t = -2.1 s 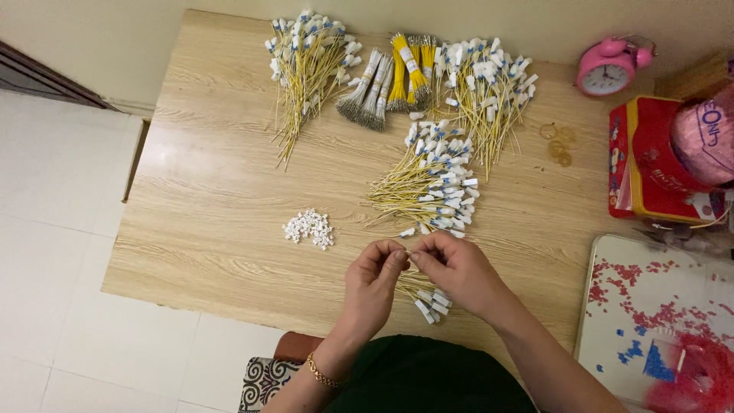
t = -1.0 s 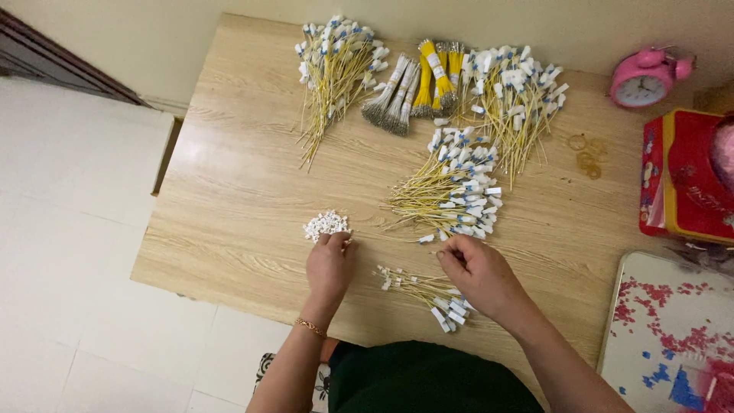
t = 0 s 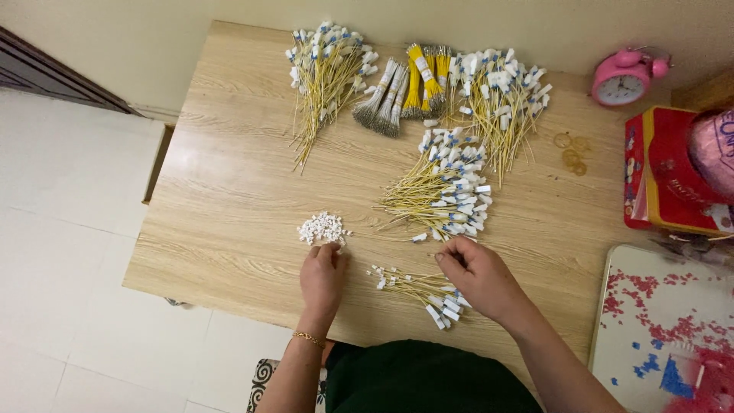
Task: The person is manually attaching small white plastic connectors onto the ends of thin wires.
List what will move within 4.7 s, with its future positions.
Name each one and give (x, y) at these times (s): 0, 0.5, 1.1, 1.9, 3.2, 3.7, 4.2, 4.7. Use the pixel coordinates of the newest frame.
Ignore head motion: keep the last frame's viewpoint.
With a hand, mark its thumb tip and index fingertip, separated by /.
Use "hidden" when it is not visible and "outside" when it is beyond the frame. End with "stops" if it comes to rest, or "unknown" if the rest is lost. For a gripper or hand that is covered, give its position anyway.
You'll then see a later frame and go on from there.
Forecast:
yellow wire with white plug: (439, 255) (441, 251) (446, 251) (446, 249) (431, 277) hidden hidden hidden
yellow wire with white plug: (397, 239) (397, 239) (397, 239) (397, 239) (397, 239) (409, 240) (452, 261) (468, 273)
small white plastic connector: hidden (360, 236) (427, 244) (431, 248) (417, 276) hidden hidden hidden
left hand: (345, 256)/(339, 249) (361, 245)/(363, 229) (414, 244)/(424, 229) (423, 251)/(428, 241) (412, 283)/(417, 278) (397, 262)/(398, 250) (434, 262)/(431, 262) (455, 276)/(453, 275)
right hand: (444, 262)/(441, 264) (444, 259)/(440, 261) (452, 260)/(452, 267) (454, 257)/(456, 268) (443, 271)/(450, 284) (416, 243)/(422, 239) (472, 263)/(462, 258) (475, 276)/(466, 268)

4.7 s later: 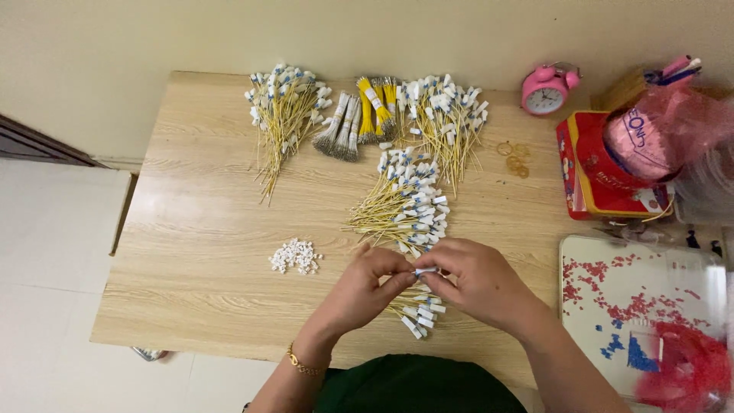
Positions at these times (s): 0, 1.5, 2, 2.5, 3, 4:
yellow wire with white plug: (416, 272) (394, 247) (401, 267) (405, 255) (403, 255) (409, 261)
left hand: (413, 280)/(412, 280) (387, 255)/(389, 256) (344, 263)/(339, 253) (328, 261)/(323, 259) (388, 259)/(390, 248) (394, 265)/(398, 255)
right hand: (428, 277)/(419, 271) (407, 258)/(404, 256) (407, 275)/(406, 275) (411, 263)/(406, 267) (412, 265)/(411, 269) (411, 265)/(417, 269)

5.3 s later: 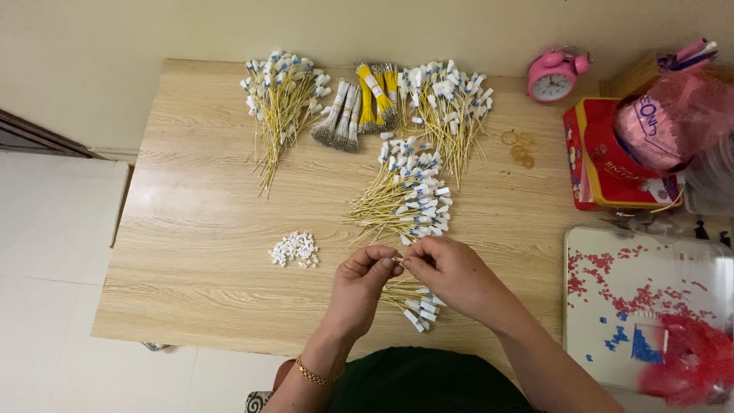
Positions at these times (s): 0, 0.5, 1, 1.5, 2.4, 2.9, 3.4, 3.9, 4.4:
yellow wire with white plug: (404, 259) (400, 268) (399, 281) hidden hidden hidden hidden hidden hidden
yellow wire with white plug: hidden hidden hidden (405, 227) (400, 248) (403, 244) (402, 247) (402, 254) (411, 248)
left hand: (389, 260)/(394, 253) (392, 271)/(396, 264) (369, 288)/(371, 278) (384, 265)/(384, 251) (396, 247)/(400, 250) (402, 249)/(404, 246) (397, 249)/(397, 244) (387, 263)/(385, 258) (319, 249)/(318, 248)
right hand: (410, 264)/(412, 272) (404, 272)/(408, 275) (427, 222)/(424, 213) (419, 232)/(420, 222) (418, 251)/(412, 243) (415, 248)/(409, 248) (412, 251)/(407, 253) (405, 261)/(405, 262) (414, 255)/(411, 258)

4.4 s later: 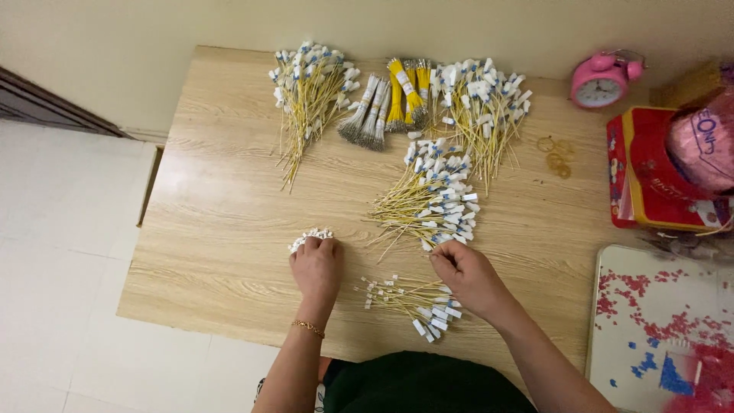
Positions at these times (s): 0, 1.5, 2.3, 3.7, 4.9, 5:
yellow wire with white plug: (434, 256) (446, 264) (440, 268) stops
left hand: (336, 246)/(335, 245) (433, 278)/(435, 269) (427, 270)/(435, 273) (425, 266)/(435, 271) (421, 268)/(429, 273) (420, 269)/(429, 272)
right hand: (437, 264)/(434, 266) (453, 273)/(448, 272) (448, 275)/(450, 272) (442, 278)/(439, 277) (443, 283)/(443, 280) (444, 283)/(443, 281)

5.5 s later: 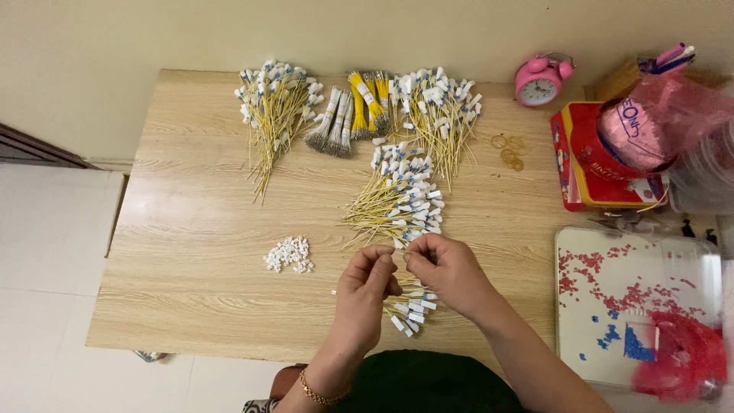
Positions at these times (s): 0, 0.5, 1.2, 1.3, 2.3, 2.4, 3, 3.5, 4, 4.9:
yellow wire with white plug: (407, 255) (406, 259) (406, 263) (406, 263) (394, 283) (395, 283) hidden hidden hidden hidden
yellow wire with white plug: hidden hidden hidden hidden hidden hidden (407, 231) (424, 233) (391, 245) (394, 246)
left hand: (388, 260)/(394, 253) (383, 258)/(393, 245) (389, 267)/(396, 256) (388, 267)/(395, 256) (356, 291)/(362, 283) (358, 289)/(363, 281) (378, 269)/(371, 247) (384, 251)/(386, 250) stops
right hand: (410, 261)/(408, 264) (413, 264)/(409, 267) (411, 267)/(411, 272) (411, 268)/(411, 271) (430, 250)/(430, 244) (424, 251)/(425, 244) (429, 241)/(433, 229) (467, 233)/(465, 225) (400, 250)/(394, 245) (398, 256)/(396, 250)

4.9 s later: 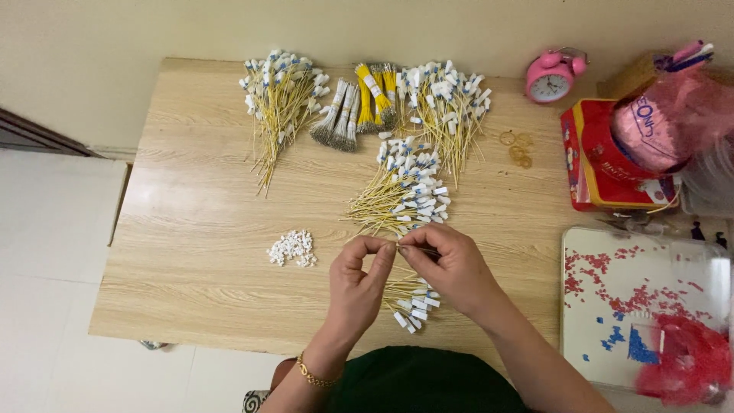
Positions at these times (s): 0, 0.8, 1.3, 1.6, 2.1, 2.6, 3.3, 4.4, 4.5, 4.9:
yellow wire with white plug: (400, 245) (418, 264) (423, 253) (415, 257) (415, 258) (410, 258) (416, 254) (405, 271) (407, 275) (399, 280)
small white plastic connector: hidden hidden hidden hidden (409, 258) (405, 258) (401, 254) (399, 273) hidden hidden
left hand: (391, 246)/(395, 249) (319, 262)/(316, 259) (344, 256)/(339, 246) (391, 250)/(395, 246) (402, 262)/(408, 258) (398, 263)/(402, 262) (394, 260)/(398, 249) (398, 274)/(399, 268) (387, 284)/(389, 279) (371, 280)/(372, 270)
right hand: (404, 255)/(402, 249) (416, 272)/(416, 272) (423, 261)/(421, 264) (419, 264)/(416, 267) (423, 264)/(419, 266) (417, 267)/(418, 273) (423, 264)/(421, 268) (411, 277)/(411, 277) (419, 279)/(420, 274) (420, 267)/(432, 265)

